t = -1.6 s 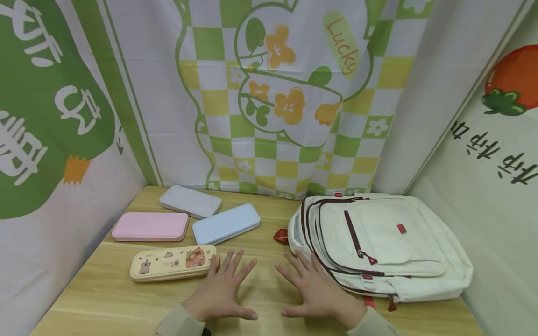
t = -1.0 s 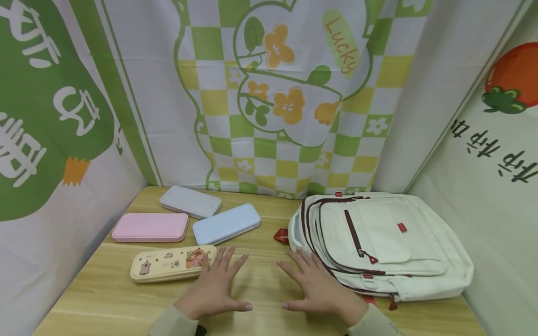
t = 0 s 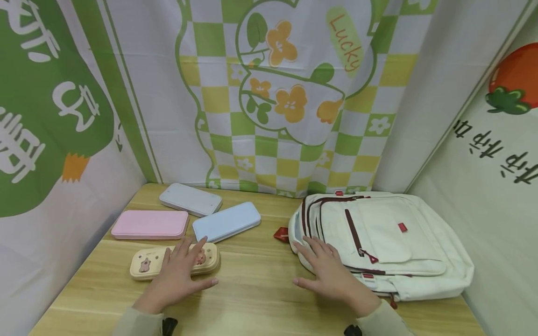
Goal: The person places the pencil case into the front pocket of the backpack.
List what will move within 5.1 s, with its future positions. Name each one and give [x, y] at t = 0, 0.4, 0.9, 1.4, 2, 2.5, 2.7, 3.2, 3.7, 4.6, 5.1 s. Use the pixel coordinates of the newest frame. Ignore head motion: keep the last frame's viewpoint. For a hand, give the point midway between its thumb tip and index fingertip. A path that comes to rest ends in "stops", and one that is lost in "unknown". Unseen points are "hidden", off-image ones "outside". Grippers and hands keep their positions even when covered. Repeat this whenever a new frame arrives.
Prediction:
yellow cartoon pencil case: [160, 261] [160, 261] [160, 261] [160, 261] [175, 258] [176, 257] [176, 257] [179, 257] [179, 257] [186, 258] [214, 242]
left hand: [217, 255] [201, 254] [175, 250] [157, 251] [148, 257] [151, 259] [151, 260] [153, 259] [150, 260] [150, 259] [180, 241]
right hand: [297, 258] [306, 248] [320, 236] [328, 235] [328, 240] [327, 243] [327, 244] [326, 245] [327, 247] [335, 238] [343, 233]

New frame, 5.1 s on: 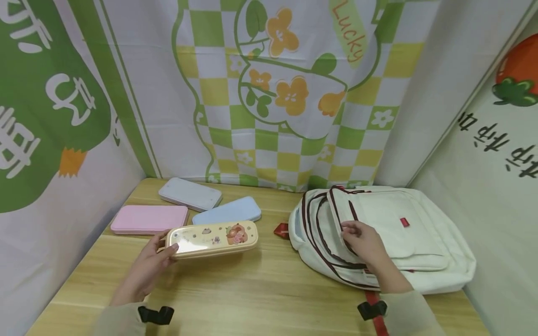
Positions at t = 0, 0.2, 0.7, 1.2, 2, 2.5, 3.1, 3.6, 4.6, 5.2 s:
yellow cartoon pencil case: [213, 239] [223, 233] [249, 231] [270, 230] [314, 238] [328, 240] [333, 241] [335, 237] [345, 238] [348, 240]
left hand: [180, 236] [192, 230] [218, 226] [239, 224] [288, 228] [302, 226] [311, 227] [323, 224] [336, 228] [335, 229]
right hand: [344, 228] [346, 227] [350, 225] [351, 226] [355, 222] [355, 223] [353, 220] [349, 220] [355, 219] [365, 217]

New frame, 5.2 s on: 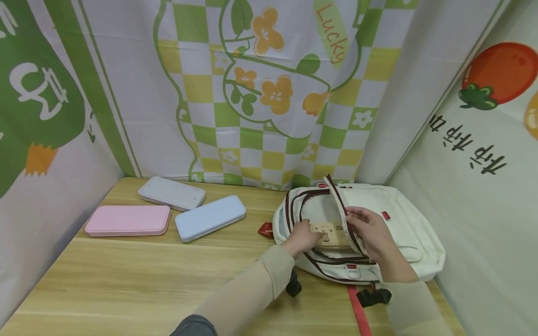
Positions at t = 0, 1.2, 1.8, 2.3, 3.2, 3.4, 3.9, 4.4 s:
left hand: [319, 225] [255, 203] [221, 201] [191, 205] [190, 215] [192, 219] [194, 225] [196, 223]

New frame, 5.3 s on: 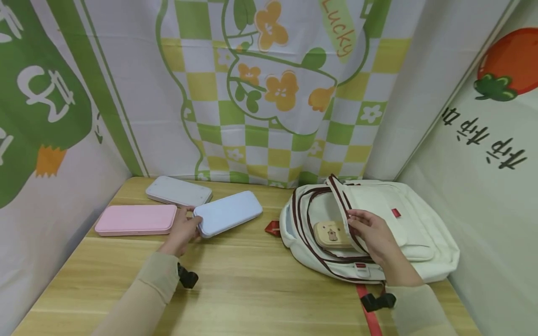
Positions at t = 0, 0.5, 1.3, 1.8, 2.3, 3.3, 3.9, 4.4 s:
light blue pencil case: [228, 213] [229, 212] [239, 206] [255, 206] [273, 203] [297, 202] [311, 205] [318, 204]
left hand: [204, 212] [205, 212] [212, 208] [226, 202] [246, 196] [270, 191] [286, 193] [297, 190]

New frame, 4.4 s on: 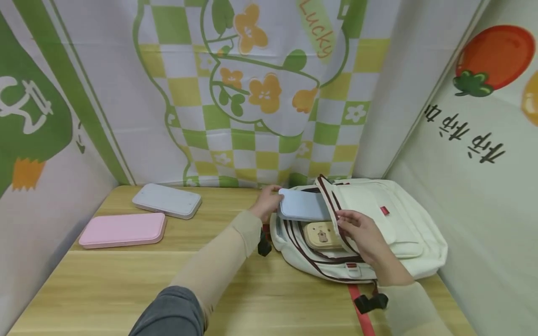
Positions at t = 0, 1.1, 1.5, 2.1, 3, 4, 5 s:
light blue pencil case: [307, 205] [294, 216] [294, 218] stops
white backpack with maroon zippers: [360, 229] [352, 241] [350, 243] [351, 244] [348, 245] hidden [346, 243]
left hand: [286, 191] [291, 203] [295, 206] [294, 207] [239, 195] [175, 191] [106, 202]
right hand: [339, 216] [314, 228] stops

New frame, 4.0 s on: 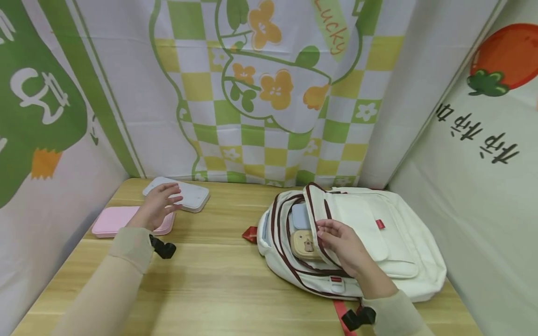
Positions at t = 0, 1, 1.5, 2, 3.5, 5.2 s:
pink pencil case: [124, 220] [124, 220] [124, 220] [135, 219] [140, 223] [168, 223]
left hand: [185, 185] [118, 193] unknown

